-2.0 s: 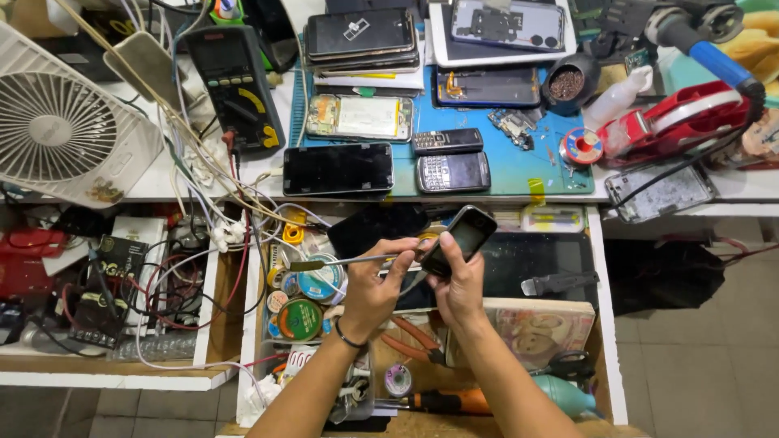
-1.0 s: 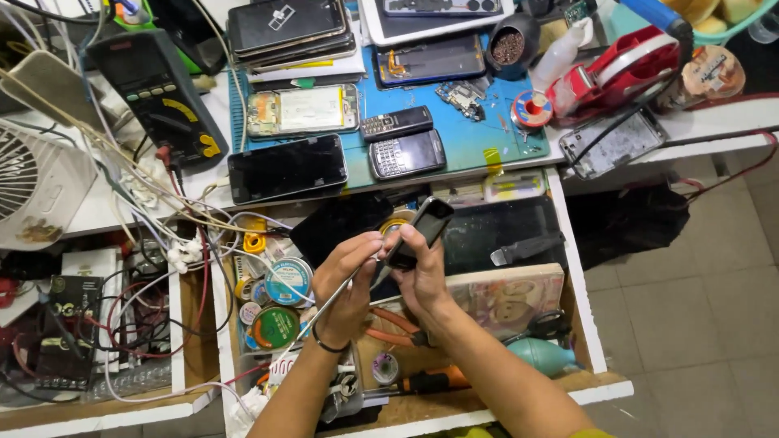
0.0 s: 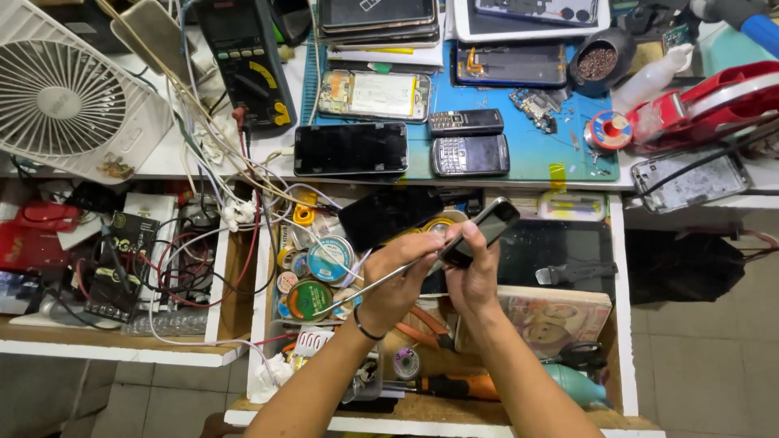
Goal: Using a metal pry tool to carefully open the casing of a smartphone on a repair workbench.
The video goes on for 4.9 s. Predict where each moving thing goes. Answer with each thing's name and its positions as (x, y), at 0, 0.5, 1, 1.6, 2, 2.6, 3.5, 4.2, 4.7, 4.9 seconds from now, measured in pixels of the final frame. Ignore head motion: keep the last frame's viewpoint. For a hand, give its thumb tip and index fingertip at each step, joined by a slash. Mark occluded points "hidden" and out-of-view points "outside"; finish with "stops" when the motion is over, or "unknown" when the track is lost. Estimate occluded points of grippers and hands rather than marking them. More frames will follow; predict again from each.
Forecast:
long metal pry tool: (371, 286) (374, 276) (379, 274) (380, 267) (374, 269) (377, 266) (376, 271) (380, 272) (376, 272) (370, 267)
right hand: (470, 220)/(451, 233) (476, 220)/(462, 231) (473, 225)/(470, 231) (468, 226)/(472, 227) (473, 221)/(471, 226) (471, 222)/(465, 231) (466, 232)/(462, 243) (466, 235)/(476, 237) (463, 235)/(476, 239) (457, 236)/(460, 243)

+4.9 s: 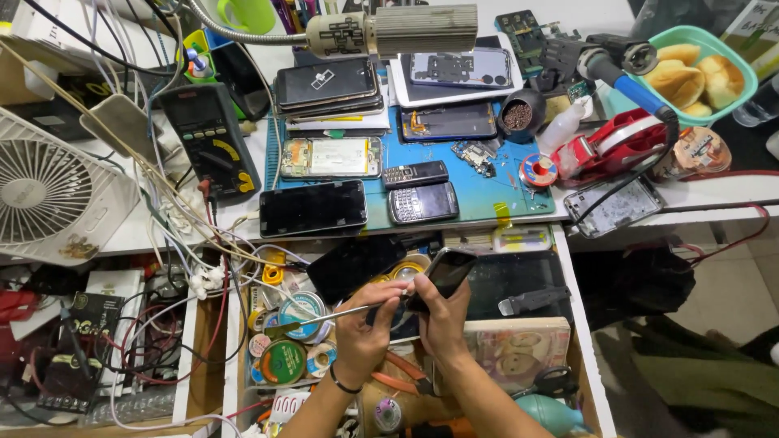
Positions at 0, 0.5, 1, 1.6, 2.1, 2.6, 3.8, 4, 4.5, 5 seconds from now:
black smartphone: (443, 277) (443, 278) (436, 273) (442, 278) (442, 280) (447, 278) (437, 269) (407, 312) (435, 280) (400, 329)
long metal pry tool: (333, 315) (336, 316) (332, 307) (339, 312) (338, 312) (336, 311) (288, 270) (403, 255) (406, 346) (421, 313)
left hand: (399, 298)/(403, 292) (400, 297)/(405, 295) (397, 286)/(398, 285) (400, 299)/(405, 291) (399, 296)/(404, 290) (401, 292)/(404, 292) (333, 266)/(348, 285) (384, 288)/(377, 293) (396, 345)/(384, 384) (392, 343)/(394, 345)
right hand: (415, 275)/(419, 282) (422, 271)/(423, 283) (419, 270)/(419, 273) (422, 275)/(425, 278) (422, 277)/(422, 280) (427, 275)/(438, 270) (433, 262)/(418, 261) (390, 315)/(383, 306) (440, 282)/(426, 264) (411, 343)/(383, 317)

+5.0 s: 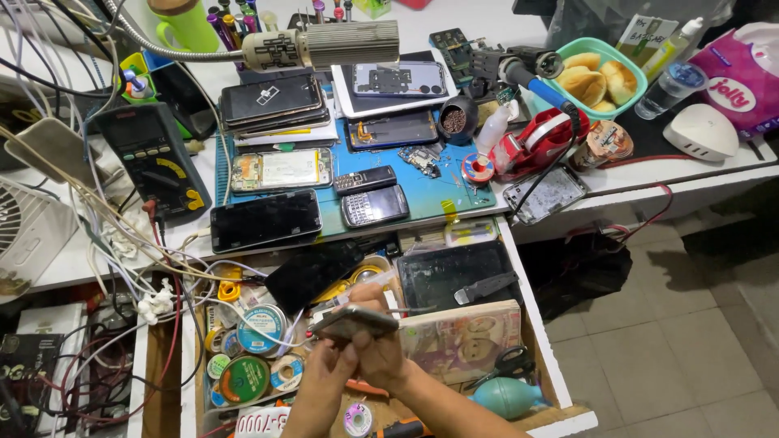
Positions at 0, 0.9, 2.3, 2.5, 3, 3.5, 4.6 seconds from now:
black smartphone: (354, 324) (384, 265) (379, 255) (379, 256) stops
long metal pry tool: (380, 313) (239, 242) (278, 324) (281, 326) (281, 326) (277, 322) (275, 321)
left hand: (354, 344)/(356, 348) (284, 253)/(284, 253) (336, 286)/(336, 277) (340, 284)/(339, 275) (339, 284)/(340, 277) (333, 287)/(335, 282) (335, 290)/(337, 288)
right hand: (364, 334)/(338, 315) (398, 257)/(362, 259) (379, 261)/(365, 267) (379, 262)/(366, 269) (377, 263)/(365, 269) (373, 266)/(367, 267) (367, 270)/(363, 272)

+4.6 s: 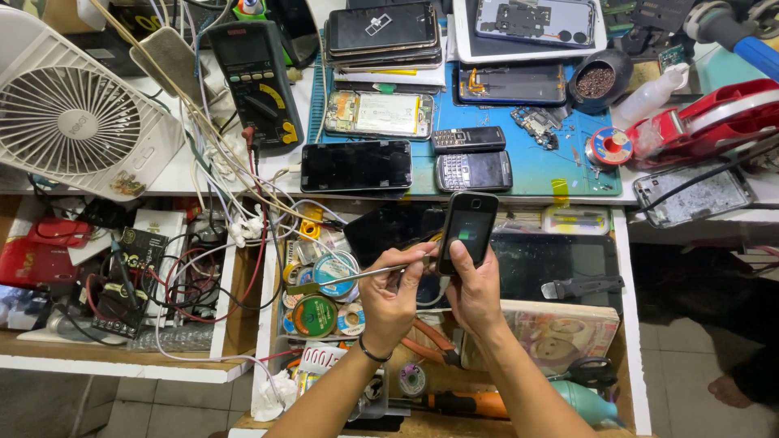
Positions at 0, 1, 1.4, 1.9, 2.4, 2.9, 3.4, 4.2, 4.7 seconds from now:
long metal pry tool: (358, 276) (356, 277) (355, 271) (364, 277) (363, 275) (358, 256) (355, 266) (359, 287) (359, 289)
right hand: (455, 241)/(450, 242) (452, 246)/(444, 241) (451, 246)/(439, 247) (447, 249)/(446, 260) (444, 250)/(442, 260) (437, 252)/(437, 250) (439, 254)/(448, 247) (448, 248)/(452, 245) (451, 247)/(454, 247)

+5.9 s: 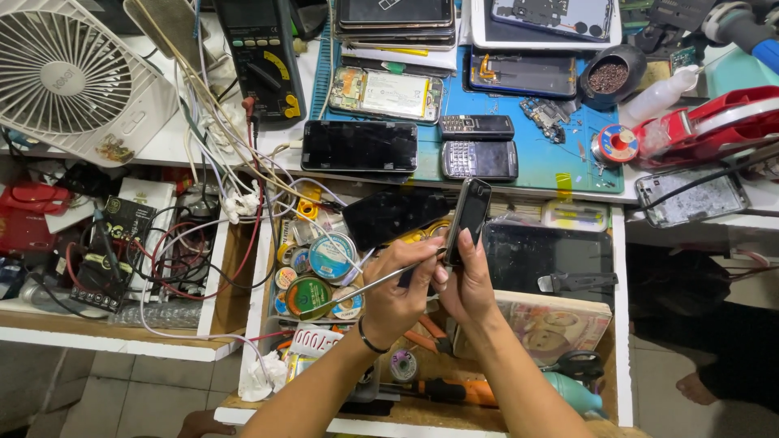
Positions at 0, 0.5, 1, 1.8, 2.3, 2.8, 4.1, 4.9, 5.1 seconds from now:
black smartphone: (467, 223) (468, 223) (470, 222) (471, 218) (447, 242) (474, 221) (469, 222) (479, 217) (481, 217)
long metal pry tool: (368, 287) (367, 286) (367, 282) (358, 269) (481, 200) (493, 228) (341, 155) (327, 234) (318, 230)
left hand: (434, 250)/(438, 246) (434, 250)/(437, 244) (429, 249)/(435, 243) (415, 237)/(420, 233) (424, 251)/(427, 257) (427, 240)/(441, 235) (372, 212)/(377, 216) (363, 206)/(380, 198) (368, 207)/(386, 199)
right hand: (464, 228)/(447, 242) (465, 230)/(450, 241) (462, 232)/(450, 239) (472, 226)/(453, 222) (440, 254)/(428, 229) (470, 228)/(456, 228) (467, 233)/(454, 215) (449, 235)/(462, 221) (449, 234)/(465, 220)

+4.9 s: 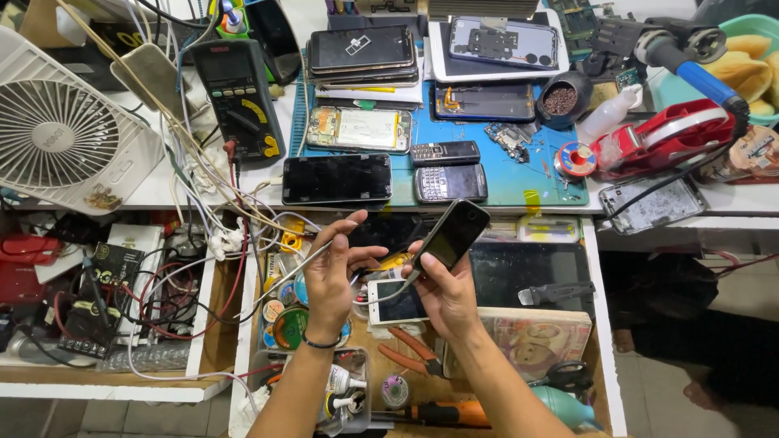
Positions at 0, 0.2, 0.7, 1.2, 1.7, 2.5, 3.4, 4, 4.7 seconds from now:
long metal pry tool: (306, 264) (297, 261) (335, 266) (335, 284) (342, 287) stops
left hand: (338, 235)/(354, 227) (344, 236)/(361, 227) (393, 242)/(405, 228) (400, 258)/(404, 249) (408, 259)/(415, 252) (410, 260)/(417, 253) stops
right hand: (424, 257)/(436, 242) (425, 255)/(438, 241) (438, 246)/(445, 242) (438, 252)/(437, 248) stops

